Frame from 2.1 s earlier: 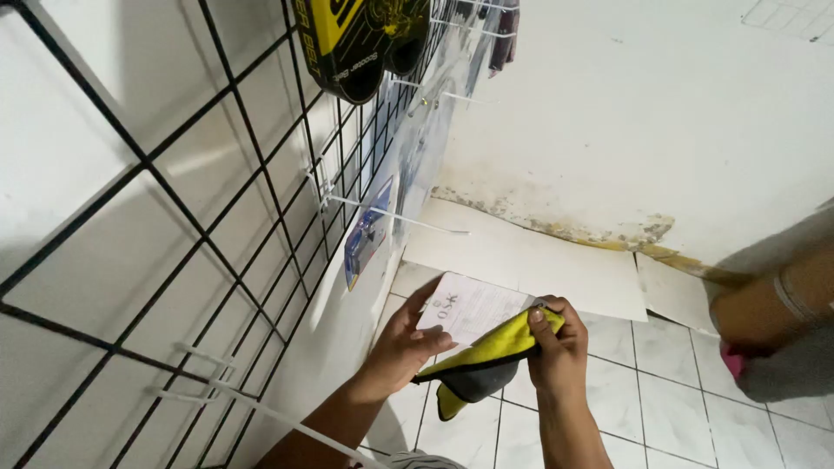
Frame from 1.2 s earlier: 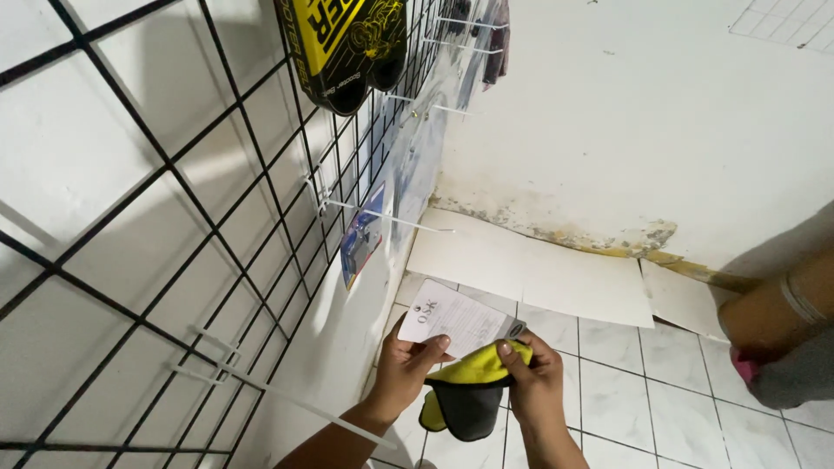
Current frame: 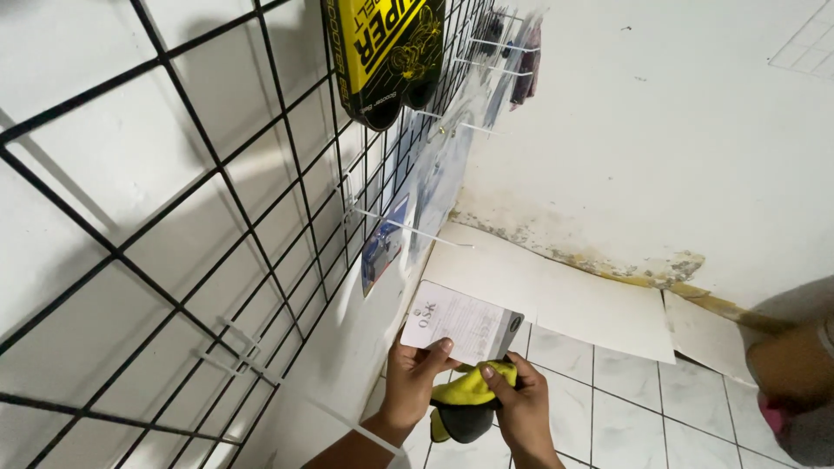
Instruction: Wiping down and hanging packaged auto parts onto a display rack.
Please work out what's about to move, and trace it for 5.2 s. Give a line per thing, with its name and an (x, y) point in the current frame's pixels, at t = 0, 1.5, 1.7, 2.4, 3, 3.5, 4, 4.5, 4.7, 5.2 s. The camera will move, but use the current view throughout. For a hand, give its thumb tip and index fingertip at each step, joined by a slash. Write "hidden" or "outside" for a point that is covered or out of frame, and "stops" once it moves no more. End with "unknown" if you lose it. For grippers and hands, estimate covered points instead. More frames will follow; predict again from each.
OSK brake pad package: (461, 326) (493, 341) (508, 351) (505, 338) (495, 329) (504, 343) (501, 343) (497, 339) (482, 327) (487, 331)
yellow and gray cloth: (467, 400) (512, 383) (515, 381) (503, 372) (491, 363) (507, 360) (510, 341) (503, 346) (484, 361) (494, 369)
left hand: (448, 347)/(443, 323) (450, 333)/(500, 308) (466, 332)/(511, 343) (464, 312)/(495, 317) (427, 296)/(483, 286) (435, 307)/(490, 300) (431, 310)/(489, 299) (432, 306)/(487, 309) (417, 293)/(479, 279) (431, 309)/(476, 288)
right hand: (488, 371)/(487, 355) (490, 426)/(495, 376) (469, 410)/(480, 368) (457, 385)/(471, 348) (435, 383)/(455, 336) (451, 369)/(476, 324) (448, 364)/(478, 317) (441, 363)/(465, 318) (438, 382)/(444, 337) (450, 381)/(463, 340)

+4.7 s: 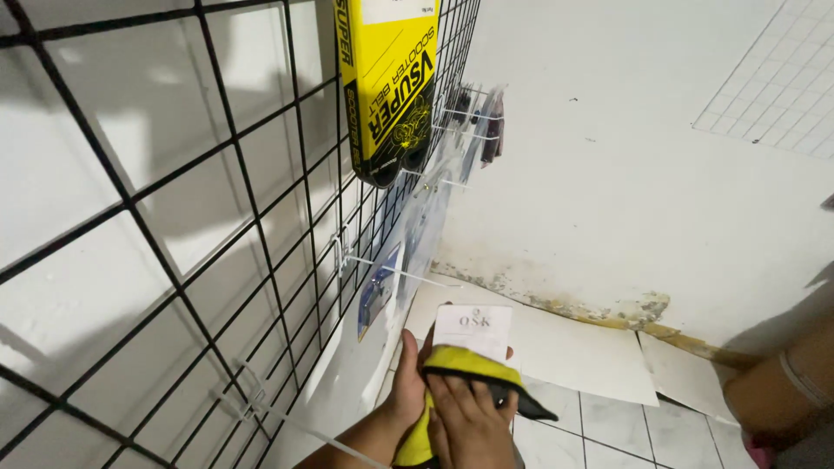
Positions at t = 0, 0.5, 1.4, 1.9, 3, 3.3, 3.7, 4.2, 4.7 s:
OSK brake pad package: (468, 361) (473, 365) (473, 376) (498, 389) (508, 405) (482, 395) (464, 394) (470, 401) (493, 401)
yellow and gray cloth: (472, 395) (482, 402) (506, 403) (537, 407) (551, 428) (517, 444) (494, 452) (519, 441) (522, 436)
left hand: (405, 332)/(462, 315) (418, 347)/(459, 324) (426, 356)/(458, 350) (457, 362)/(487, 341) (458, 377)/(488, 357) (422, 373)/(463, 352) (407, 370)/(446, 347) (408, 379)/(443, 361) (429, 389)/(459, 398)
right hand: (429, 421)/(432, 374) (441, 418)/(450, 375) (468, 408)/(480, 365) (499, 399)/(506, 355) (522, 421)/(522, 380) (495, 465)/(485, 422) outside/(462, 425) (488, 443)/(489, 399) (479, 450)/(475, 406)

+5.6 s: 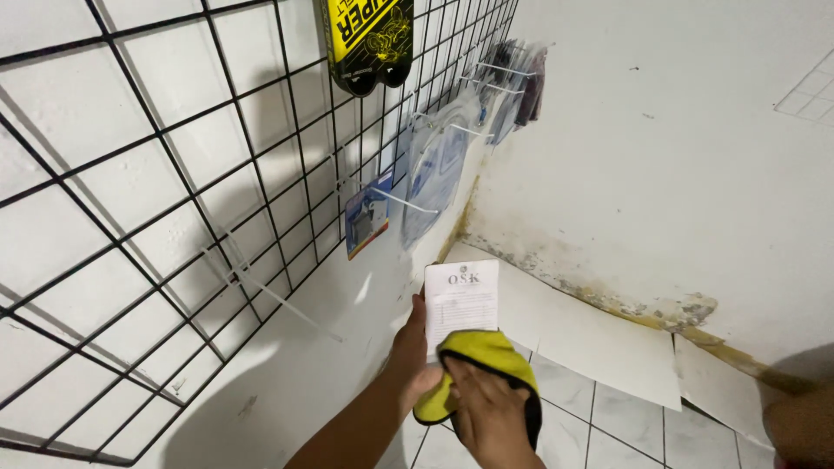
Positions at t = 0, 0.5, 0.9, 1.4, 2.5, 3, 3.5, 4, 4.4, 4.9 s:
OSK brake pad package: (461, 317) (474, 331) (476, 336) (460, 306) (468, 299) (483, 309) (478, 306) (479, 315) (475, 320) (474, 334)
yellow and gray cloth: (482, 375) (492, 370) (485, 359) (488, 376) (488, 363) (517, 386) (501, 380) (500, 396) (499, 401) (497, 416)
left hand: (414, 300)/(440, 293) (428, 311)/(455, 317) (423, 315)/(457, 307) (420, 297)/(434, 275) (425, 287)/(481, 263) (443, 291)/(505, 268) (433, 292)/(494, 266) (432, 300)/(498, 274) (429, 302)/(493, 276) (427, 317)/(487, 296)
right hand: (454, 399)/(451, 359) (452, 382)/(452, 342) (445, 357)/(452, 319) (470, 374)/(477, 338) (458, 377)/(459, 354) (510, 382)/(511, 359) (478, 393)/(486, 361) (466, 404)/(475, 367) (475, 411)/(481, 377) (484, 416)/(498, 380)

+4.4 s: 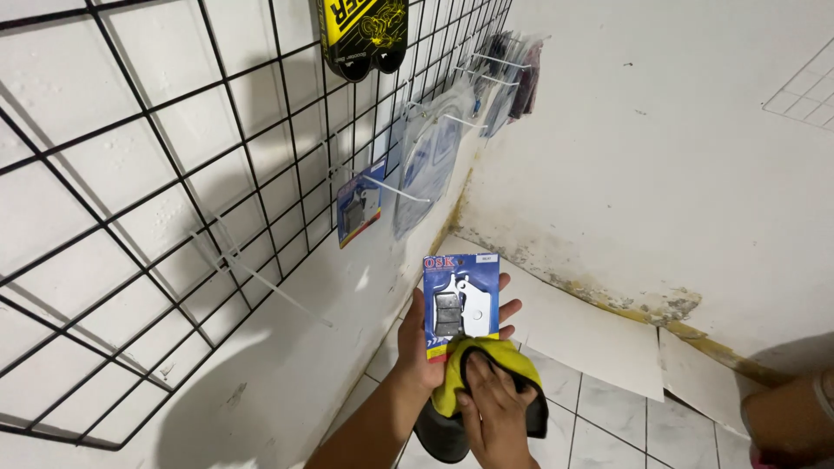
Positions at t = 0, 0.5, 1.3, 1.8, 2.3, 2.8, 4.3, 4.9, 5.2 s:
OSK brake pad package: (461, 307) (460, 321) (474, 334) (470, 316) (472, 319) (478, 326) (475, 324) (480, 329) (474, 324)
yellow and gray cloth: (483, 388) (481, 402) (486, 378) (493, 364) (476, 352) (483, 345) (485, 362) (501, 353) (493, 361)
left hand: (415, 289)/(480, 264) (413, 304)/(474, 284) (438, 327)/(484, 317) (435, 306)/(465, 313) (435, 308)/(464, 318) (417, 315)/(471, 317) (411, 307)/(467, 322) (409, 315)/(468, 335) (407, 307)/(466, 322)
right hand: (460, 398)/(466, 365) (468, 402)/(483, 367) (469, 388)/(487, 356) (442, 377)/(452, 339) (428, 373)/(436, 333) (437, 360)/(455, 314) (443, 374)/(443, 334) (457, 355)/(454, 316) (453, 366)/(442, 339)

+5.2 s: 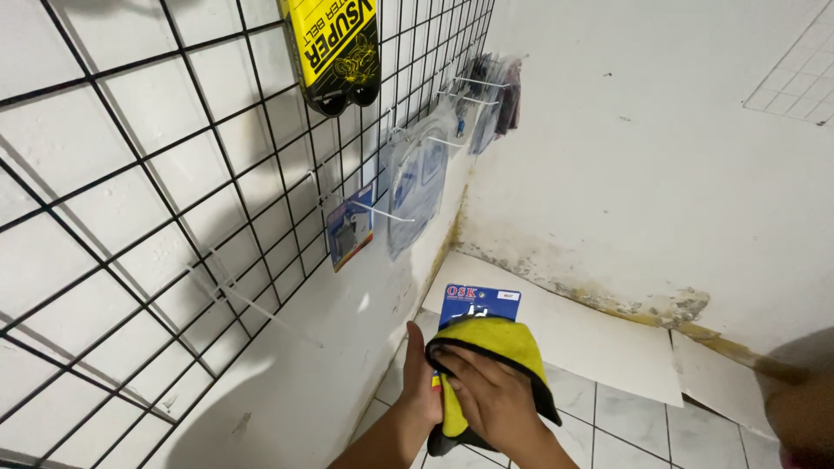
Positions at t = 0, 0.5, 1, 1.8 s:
yellow and gray cloth: (491, 373) (507, 366) stops
left hand: (407, 326)/(467, 337) (430, 347)/(472, 342) (423, 344)/(472, 339) (436, 341)/(472, 344)
right hand: (453, 381)/(440, 355) (468, 346)/(484, 303) (456, 363)/(453, 322) (487, 352)/(504, 308)

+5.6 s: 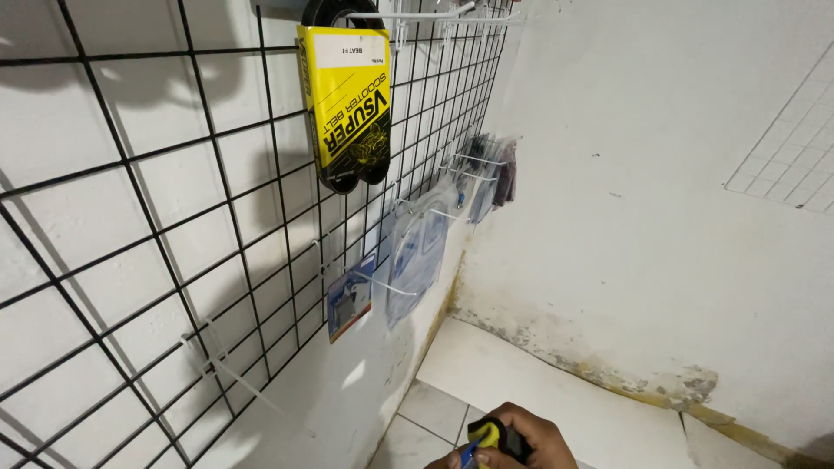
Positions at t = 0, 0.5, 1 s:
OSK brake pad package: (469, 457) (459, 462) outside
yellow and gray cloth: (496, 438) (485, 448) (483, 459)

